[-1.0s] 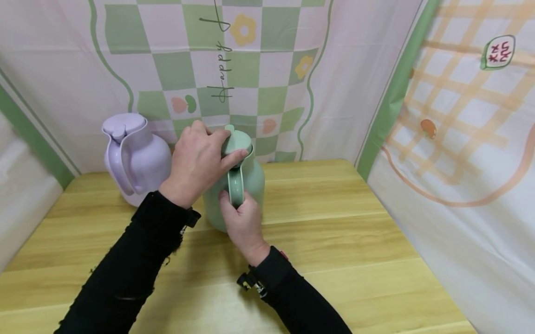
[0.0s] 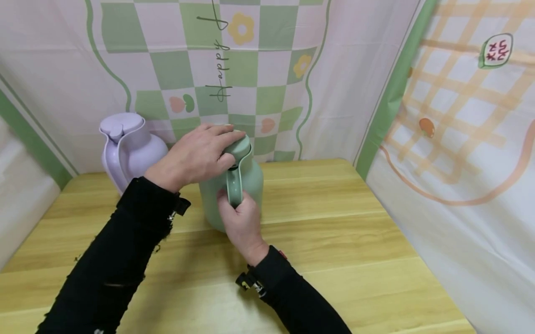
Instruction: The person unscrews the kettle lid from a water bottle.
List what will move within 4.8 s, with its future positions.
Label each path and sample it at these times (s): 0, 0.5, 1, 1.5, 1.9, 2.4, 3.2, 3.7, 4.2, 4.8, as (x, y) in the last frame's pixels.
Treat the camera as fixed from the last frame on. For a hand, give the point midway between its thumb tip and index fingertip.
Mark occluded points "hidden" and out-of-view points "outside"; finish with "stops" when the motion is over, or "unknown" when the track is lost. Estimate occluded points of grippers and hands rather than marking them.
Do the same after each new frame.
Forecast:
left hand: (249, 144) (249, 143) (251, 144) (251, 145) (252, 146) (251, 145) (245, 147) (245, 144) (245, 141) (244, 134)

